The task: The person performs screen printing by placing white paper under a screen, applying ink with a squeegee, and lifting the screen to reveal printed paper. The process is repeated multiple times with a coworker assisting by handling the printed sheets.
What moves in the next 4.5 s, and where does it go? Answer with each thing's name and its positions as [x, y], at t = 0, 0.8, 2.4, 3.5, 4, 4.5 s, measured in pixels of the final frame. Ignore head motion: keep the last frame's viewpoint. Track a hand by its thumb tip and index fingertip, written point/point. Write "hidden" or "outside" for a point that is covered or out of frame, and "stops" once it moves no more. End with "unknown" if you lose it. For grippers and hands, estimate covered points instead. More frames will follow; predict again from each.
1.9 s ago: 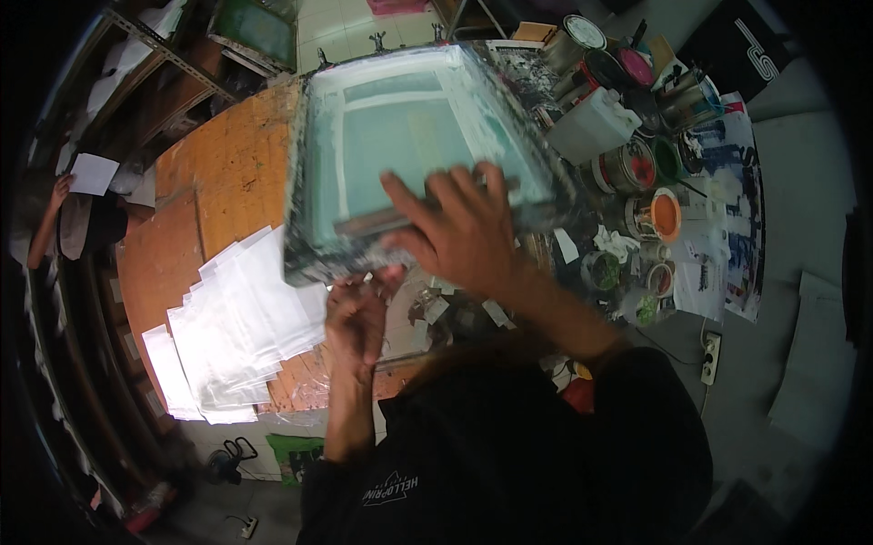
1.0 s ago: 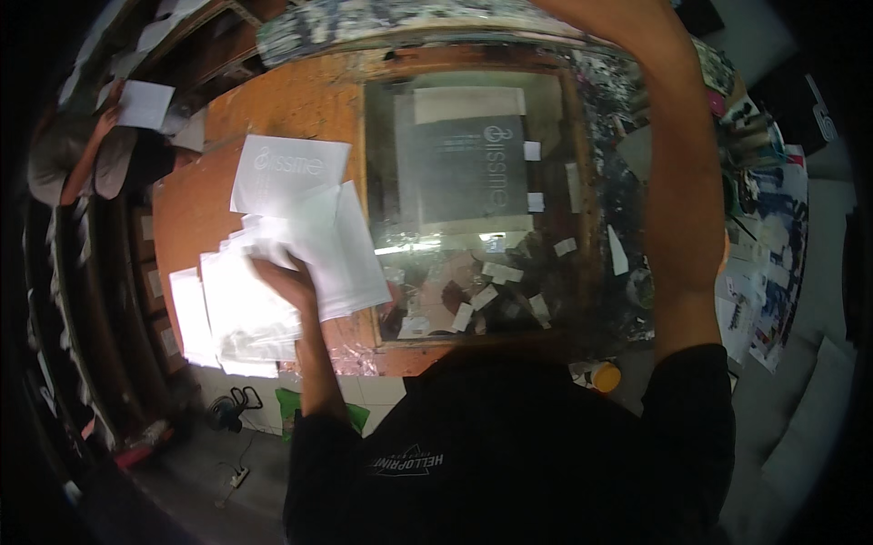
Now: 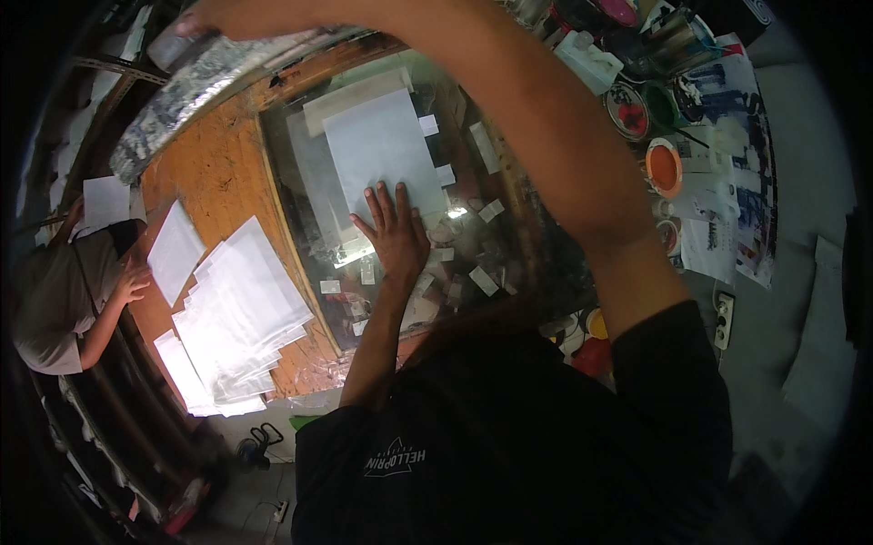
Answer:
screen printing frame: [232, 71] [372, 142] hidden [232, 66] [367, 145] [376, 144]
squeegee: [177, 44] [358, 91] hidden [171, 51] [352, 195] [389, 194]
white paper sheet: [383, 158] hidden [328, 159] [86, 282] stops
white paper sheet: [259, 279] [259, 279] [259, 279] [384, 157] hidden hidden
left hand: [411, 211]/[398, 184] [361, 272]/[375, 263] [277, 174]/[276, 171] [409, 214]/[397, 190] [333, 277]/[328, 249] [356, 261]/[379, 259]
right hand: outside/[275, 3] [367, 95]/[352, 90] unknown

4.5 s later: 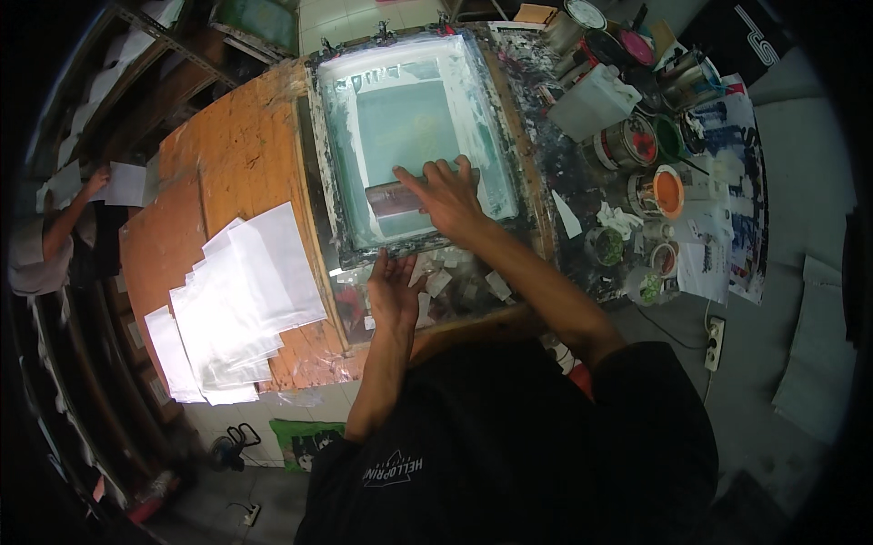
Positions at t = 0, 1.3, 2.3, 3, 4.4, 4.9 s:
screen printing frame: [412, 143] [413, 109] [350, 26] [338, 23] [412, 147] [419, 123]
squeegee: [420, 191] [413, 124] hidden outside [430, 227] [428, 165]
white paper sheet: [277, 268] [277, 268] [332, 222] [415, 159] hidden hidden
left hand: [378, 252]/[396, 257] [343, 229]/[340, 204] [368, 254]/[347, 229] [434, 213]/[422, 188] [386, 260]/[397, 254] [350, 241]/[359, 227]
right hand: [429, 201]/[402, 175] [379, 162]/[385, 100] outside outside [441, 235]/[417, 218] [384, 182]/[404, 142]

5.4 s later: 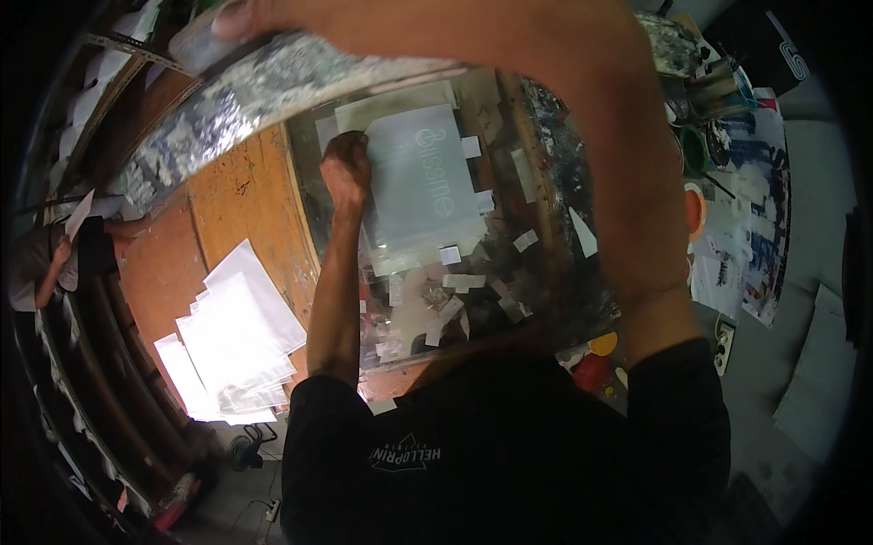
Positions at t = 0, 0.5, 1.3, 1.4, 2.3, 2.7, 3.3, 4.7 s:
screen printing frame: [293, 79] [298, 63] [303, 73] [282, 80] [416, 163] [415, 156] [419, 166] [379, 22]
squeegee: [211, 38] outside [224, 30] [218, 38] [434, 225] [406, 142] [440, 240] outside
white paper sheet: [416, 177] [215, 251] [215, 251] [215, 251] [215, 251] [215, 251] [215, 251] hidden
white paper sheet: [256, 300] [259, 315] [421, 179] [423, 179] hidden hidden hidden [174, 279]
white paper sheet: hidden hidden [246, 338] [246, 338] [246, 338] [246, 338] [246, 338] [251, 314]
left hand: [356, 142]/[353, 135] [283, 320]/[263, 310] [441, 235]/[424, 211] [444, 238]/[429, 214] [386, 281]/[402, 279] [386, 283]/[403, 280] [383, 295]/[396, 295] [211, 357]/[197, 365]
right hand: [292, 0]/[427, 11] outside outside outside [442, 228]/[409, 204] [414, 143]/[382, 122] [441, 244]/[409, 220] outside

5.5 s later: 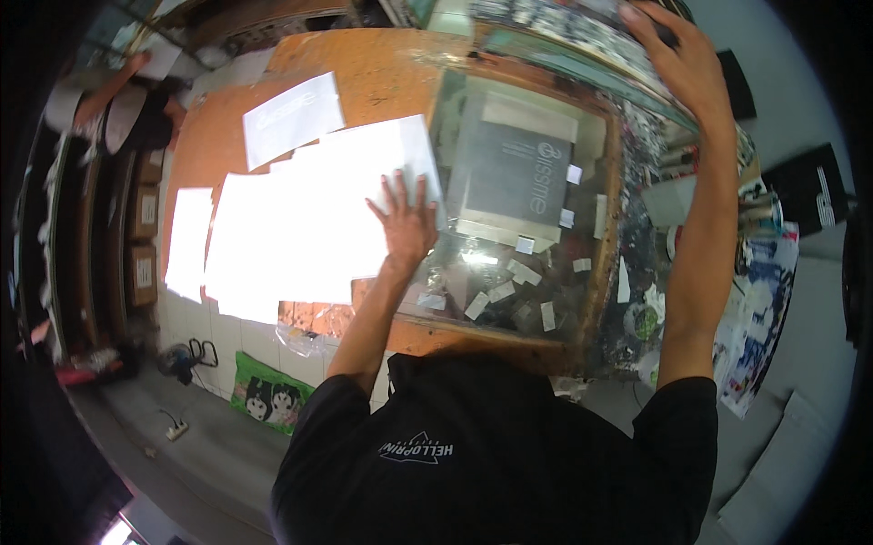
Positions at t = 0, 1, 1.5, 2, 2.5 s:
screen printing frame: [587, 52] [590, 48] [534, 158] [528, 158] [538, 159]
squeegee: [652, 25] [603, 1] [551, 147] [537, 132] [523, 235]
white paper sheet: [389, 177] [535, 176] hidden hidden hidden
left hand: [432, 203]/[420, 177] [522, 226]/[521, 197] [475, 247]/[477, 246] [466, 253]/[473, 252] [471, 251]/[471, 242]
right hand: [626, 18]/[639, 21] [642, 22]/[635, 41] [560, 154]/[554, 142] [541, 141]/[529, 129] [524, 248]/[514, 226]

